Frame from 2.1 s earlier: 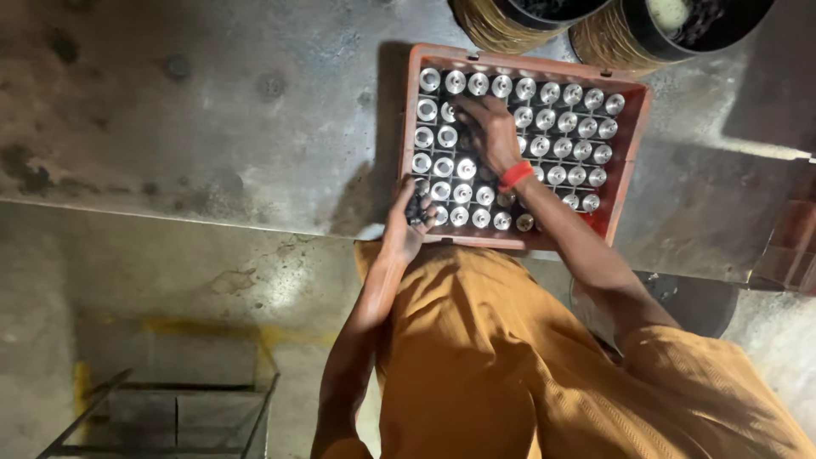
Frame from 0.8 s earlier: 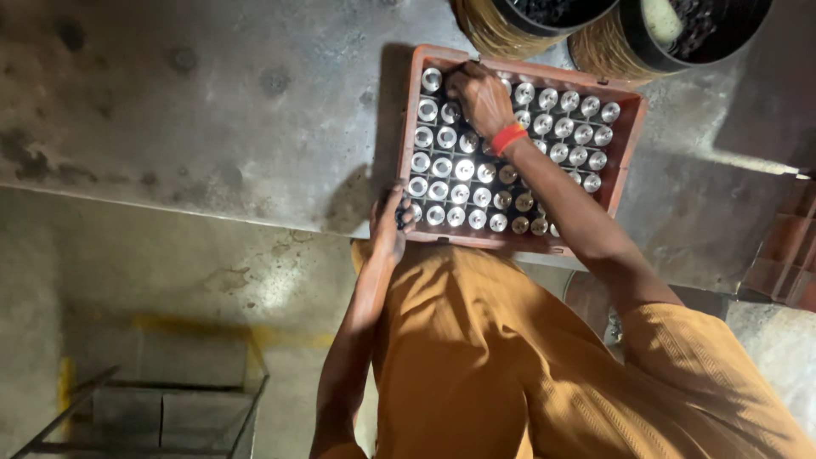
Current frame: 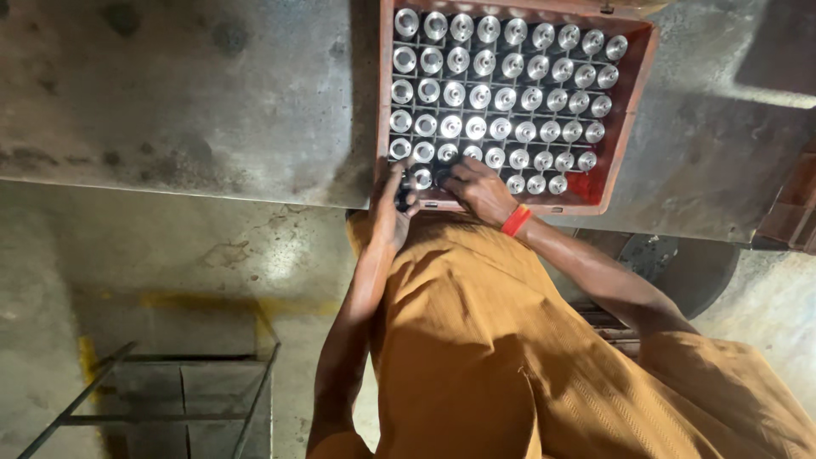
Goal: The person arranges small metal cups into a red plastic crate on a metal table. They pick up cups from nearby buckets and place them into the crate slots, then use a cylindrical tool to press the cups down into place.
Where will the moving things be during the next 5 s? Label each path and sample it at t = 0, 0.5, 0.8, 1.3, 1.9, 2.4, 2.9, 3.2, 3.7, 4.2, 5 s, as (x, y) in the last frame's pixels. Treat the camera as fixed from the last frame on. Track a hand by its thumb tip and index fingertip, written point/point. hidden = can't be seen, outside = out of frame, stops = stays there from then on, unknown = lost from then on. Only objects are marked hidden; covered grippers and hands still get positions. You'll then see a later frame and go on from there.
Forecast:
handful of small dark metal cups: (403, 193) (435, 199) (407, 200) (409, 197) (399, 193) (420, 188) (400, 184) (421, 183) (400, 186) (406, 185) (428, 200)
left hand: (398, 171)/(409, 163) (444, 190)/(449, 177) (404, 173)/(414, 175) (417, 174)/(426, 168) (400, 166)/(407, 166) (421, 171)/(426, 159) (397, 159)/(406, 155) (419, 169)/(420, 150) (394, 161)/(400, 164) (400, 161)/(405, 158) (431, 182)/(434, 162)
right hand: (458, 195)/(446, 183) (449, 203)/(443, 180) (453, 170)/(460, 157) (447, 175)/(456, 146) (458, 147)/(444, 131) (435, 175)/(430, 165) (444, 108)/(444, 94) (429, 170)/(421, 159) (449, 75)/(441, 69) (439, 123)/(437, 110) (433, 187)/(425, 180)

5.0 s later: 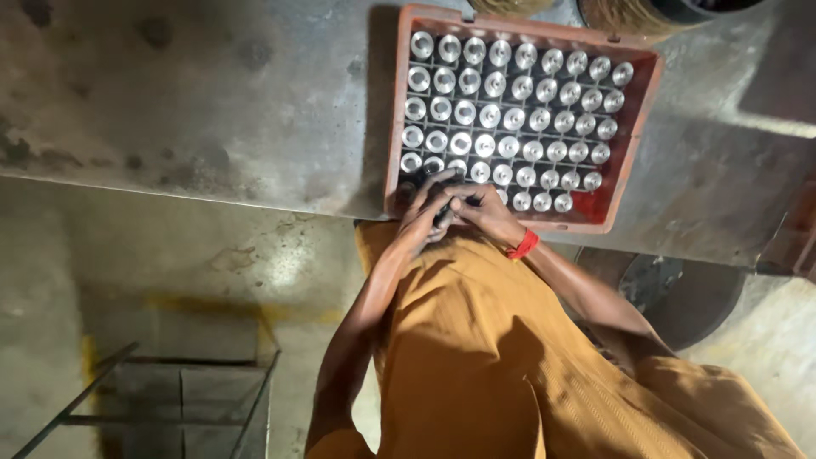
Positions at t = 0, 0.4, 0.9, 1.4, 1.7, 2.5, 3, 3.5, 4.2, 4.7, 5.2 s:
handful of small dark metal cups: (441, 210) (424, 207) (412, 205) (421, 200) hidden hidden hidden hidden hidden hidden hidden
left hand: (446, 192)/(450, 172) (425, 183)/(436, 180) (414, 183)/(423, 175) (441, 190)/(433, 179) (434, 187)/(433, 181) (407, 199)/(403, 190) (368, 233)/(362, 226) (363, 242)/(355, 235) (385, 281)/(380, 278) (440, 329)/(434, 325) (420, 323)/(410, 321)
right hand: (448, 198)/(439, 190) (473, 195)/(470, 183) (474, 208)/(467, 191) (482, 184)/(484, 174) (479, 190)/(473, 177) (453, 189)/(436, 182) (454, 189)/(445, 188) (490, 160)/(492, 147) unknown

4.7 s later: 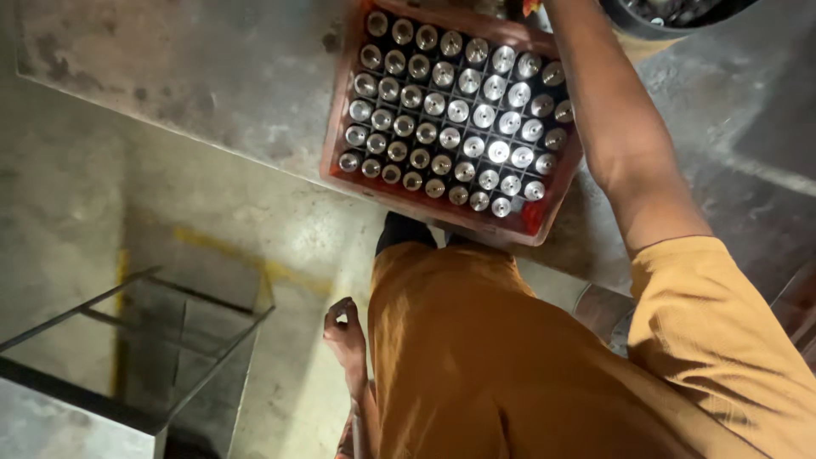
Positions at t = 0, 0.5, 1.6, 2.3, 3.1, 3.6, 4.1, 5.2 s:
handful of small dark metal cups: hidden hidden hidden (410, 166) (374, 155) (395, 147) (377, 147) (372, 150)
left hand: (347, 302)/(345, 298) (326, 290)/(321, 287) (377, 63)/(381, 41) (434, 156)/(441, 156) (371, 125)/(387, 124) (397, 124)/(407, 121) (375, 113)/(389, 114) (372, 117)/(390, 108)

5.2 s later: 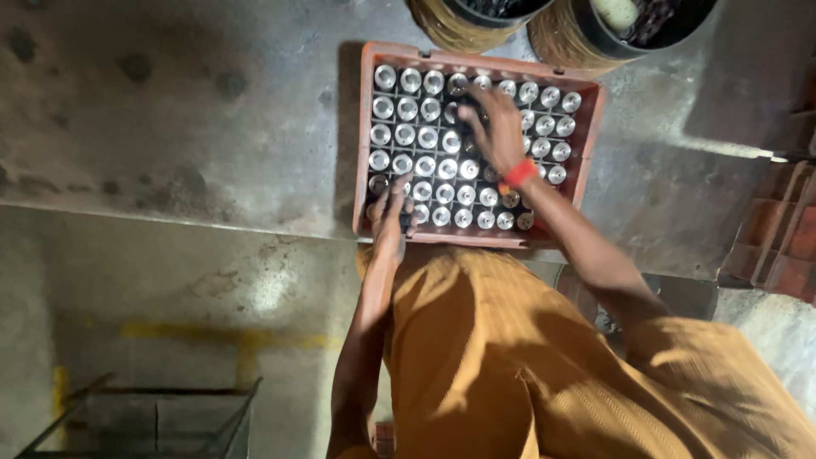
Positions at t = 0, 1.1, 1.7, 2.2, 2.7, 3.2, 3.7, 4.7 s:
handful of small dark metal cups: (404, 218) (439, 242) (419, 232) (430, 224) (430, 217) (423, 205) (439, 211) (434, 212)
left hand: (402, 188)/(411, 176) (448, 219)/(447, 204) (417, 204)/(429, 199) (429, 199)/(441, 197) (428, 189)/(433, 174) (416, 186)/(430, 182) (443, 189)/(443, 177) (437, 194)/(442, 183)
right hand: (454, 117)/(457, 97) (463, 232)/(458, 207) (462, 213)/(461, 190) (471, 193)/(470, 183) (470, 183)/(468, 169) (480, 158)/(474, 139) (451, 194)/(449, 180) (448, 198)/(442, 178)

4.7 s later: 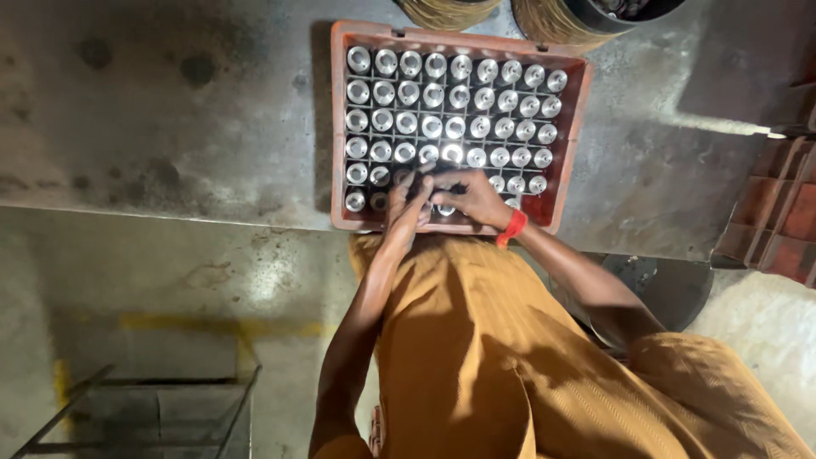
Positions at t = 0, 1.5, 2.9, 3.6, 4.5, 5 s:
handful of small dark metal cups: (421, 200) (412, 219) (419, 217) (376, 194) (369, 190) (388, 192)
left hand: (424, 182)/(429, 171) (408, 194)/(417, 198) (432, 204)/(432, 193) (380, 178)/(369, 172) (376, 172)/(361, 169) (397, 181)/(401, 176)
right hand: (434, 186)/(428, 166) (469, 221)/(464, 212) (476, 179)/(475, 164) (479, 4)/outside unknown

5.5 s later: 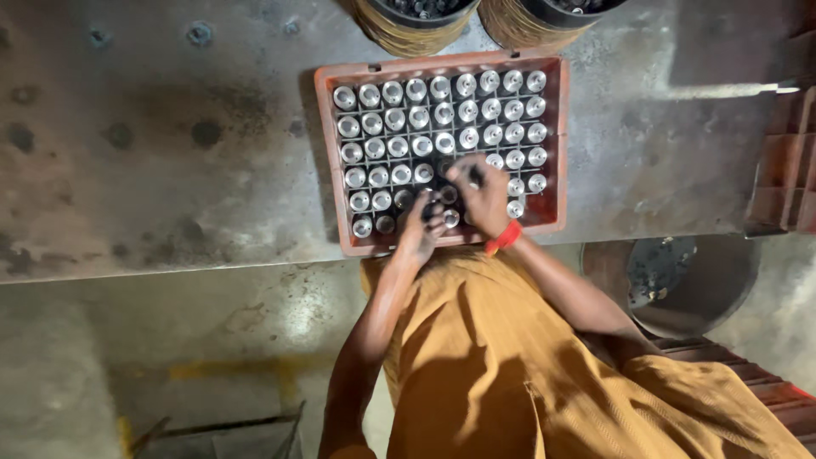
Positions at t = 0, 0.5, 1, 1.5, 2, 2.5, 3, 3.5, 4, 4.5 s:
handful of small dark metal cups: (431, 212) (404, 226) (431, 223) (412, 232) (430, 230) (413, 233) (448, 231) (443, 229) (464, 234) (449, 233)
left hand: (425, 189)/(437, 191) (390, 203)/(408, 202) (422, 205)/(431, 200) (404, 214)/(412, 207) (431, 214)/(433, 205) (404, 220)/(415, 207) (448, 214)/(453, 212) (439, 211)/(447, 206) (466, 218)/(469, 209) (453, 219)/(457, 205)
right hand: (449, 171)/(452, 167) (467, 147)/(470, 137) (449, 192)/(444, 186) (468, 117)/(463, 106) (466, 161)/(469, 153) (475, 86)/(462, 78) (479, 221)/(473, 209) (504, 224)/(491, 215) (501, 212)/(496, 197) (502, 204)/(500, 181)

